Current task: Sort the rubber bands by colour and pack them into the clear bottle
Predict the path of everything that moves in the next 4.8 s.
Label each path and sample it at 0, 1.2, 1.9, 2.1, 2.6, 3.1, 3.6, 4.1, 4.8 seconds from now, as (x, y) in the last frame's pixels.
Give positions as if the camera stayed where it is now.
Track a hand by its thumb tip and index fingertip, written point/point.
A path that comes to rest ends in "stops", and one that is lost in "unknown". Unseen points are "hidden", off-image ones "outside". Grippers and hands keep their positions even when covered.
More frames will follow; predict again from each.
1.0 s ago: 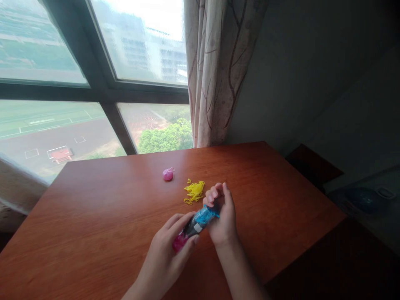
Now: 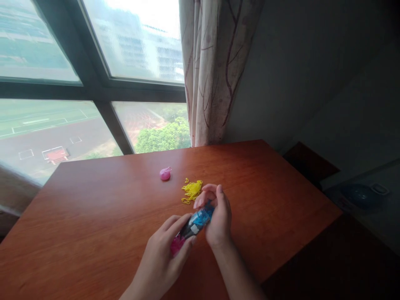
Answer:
clear plastic bottle: (191, 229) (187, 232) (181, 226) (181, 225) (180, 224) (156, 208) (164, 214) (166, 218) (163, 214)
bunch of blue rubber bands: (202, 217) (202, 221) (195, 214) (194, 213) (191, 215) (161, 199) (173, 205) (175, 211) (171, 205)
single blue rubber band: hidden hidden hidden hidden (184, 248) (184, 248) (189, 208) (191, 199) (194, 189)
left hand: (193, 237)/(197, 216) (191, 240)/(197, 219) (186, 232)/(189, 213) (187, 231)/(189, 212) (186, 231)/(189, 212) (162, 214)/(158, 198) (166, 219)/(167, 202) (170, 222)/(173, 207) (167, 218)/(167, 203)
right hand: (220, 186)/(205, 191) (207, 180)/(190, 197) (202, 201)/(196, 184) (199, 205)/(191, 194) (194, 214)/(182, 203) (184, 246)/(179, 235) (191, 206)/(188, 204) (188, 209)/(177, 205) (197, 184)/(194, 185)

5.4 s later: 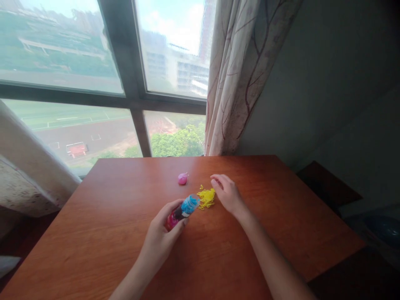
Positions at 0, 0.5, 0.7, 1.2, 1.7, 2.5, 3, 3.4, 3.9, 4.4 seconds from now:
clear plastic bottle: (182, 212) (181, 214) (185, 218) (177, 210) (175, 209) (200, 222) stops
bunch of blue rubber bands: (190, 205) (189, 209) (186, 217) (181, 206) (180, 205) (203, 220) stops
bunch of yellow rubber bands: (206, 197) (206, 197) (206, 197) (206, 197) (198, 196) (225, 198) (230, 199) (233, 197) (232, 195) (229, 196)
left hand: (187, 218)/(185, 203) (184, 219)/(187, 204) (186, 223)/(192, 208) (180, 216)/(181, 202) (179, 215)/(178, 200) (199, 230)/(205, 214) stops
right hand: (213, 182)/(209, 181) (207, 226)/(187, 222) (207, 236)/(188, 233) (208, 189)/(209, 180) (196, 196)/(198, 197) (223, 184)/(226, 196) (229, 186)/(228, 188) (233, 183)/(233, 191) (233, 180)/(231, 193) (232, 180)/(226, 188)

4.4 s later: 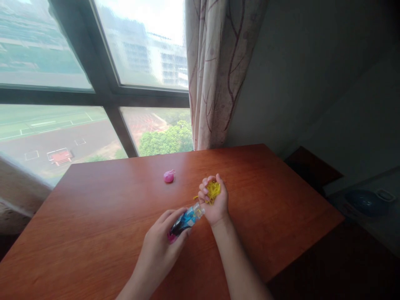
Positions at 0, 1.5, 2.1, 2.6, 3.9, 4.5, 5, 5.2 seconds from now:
bunch of yellow rubber bands: (213, 191) (198, 204) (200, 200) (199, 201) (202, 202) (198, 202) (193, 209) (193, 208)
left hand: (187, 228)/(190, 213) (186, 219)/(187, 204) (188, 219)/(188, 204) (187, 220)/(189, 204) (185, 225)/(190, 210) (187, 221)/(189, 207) (183, 222)/(187, 206) (184, 220)/(188, 204)
right hand: (217, 174)/(212, 183) (192, 197)/(194, 194) (200, 190)/(195, 189) (200, 194)/(197, 182) (215, 173)/(214, 184) (202, 190)/(198, 182) (190, 205)/(191, 195) (192, 206)/(193, 195)

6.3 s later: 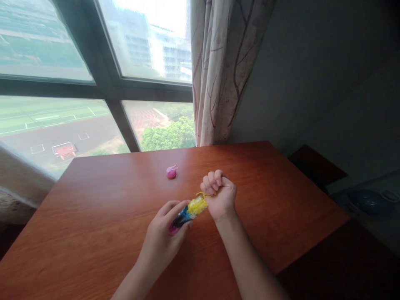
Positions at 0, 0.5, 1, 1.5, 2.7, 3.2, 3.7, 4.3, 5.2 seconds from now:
clear plastic bottle: (187, 214) (186, 213) (184, 215) (181, 216) (186, 215) (178, 215) (167, 204) (160, 202) (173, 212)
bunch of blue rubber bands: (186, 214) (186, 212) (185, 213) (182, 214) (185, 215) (178, 214) (167, 205) (160, 204) (174, 212)
bunch of yellow rubber bands: (198, 204) (199, 201) (197, 203) (191, 207) (197, 204) (189, 206) (175, 196) (166, 192) (184, 204)
few loose yellow rubber bands: hidden hidden hidden hidden hidden hidden (191, 208) (190, 208) (187, 199)
left hand: (187, 220)/(192, 204) (187, 218)/(191, 203) (187, 219)/(189, 202) (185, 220)/(187, 201) (189, 220)/(192, 205) (185, 219)/(185, 202) (174, 212)/(170, 195) (167, 208)/(161, 192) (179, 217)/(181, 202)
right hand: (216, 182)/(221, 187) (208, 172)/(198, 179) (203, 187)/(194, 172) (193, 206)/(186, 189) (208, 183)/(210, 172) (189, 203)/(184, 188) (196, 191)/(191, 181) (192, 210)/(188, 210) (189, 197)/(186, 200)

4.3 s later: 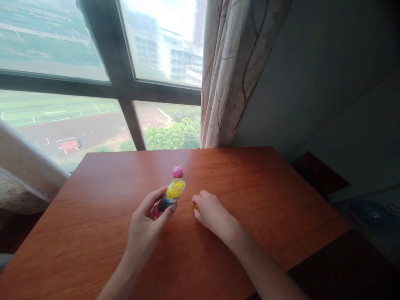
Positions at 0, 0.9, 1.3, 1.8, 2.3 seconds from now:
clear plastic bottle: (169, 198) (182, 209) (180, 209) (182, 207) (173, 200)
bunch of blue rubber bands: (169, 200) (182, 208) (181, 208) (181, 207) (171, 203)
bunch of yellow rubber bands: (176, 189) (192, 202) (189, 202) (190, 200) (177, 190)
few loose yellow rubber bands: (196, 207) (196, 197) hidden hidden hidden
left hand: (177, 204)/(170, 189) (187, 213)/(189, 200) (186, 212)/(188, 199) (187, 212)/(188, 198) (178, 203)/(175, 190)
right hand: (197, 208)/(193, 208) (198, 195)/(195, 198) (208, 209)/(189, 187) (207, 197)/(195, 199) (171, 181)/(167, 170)

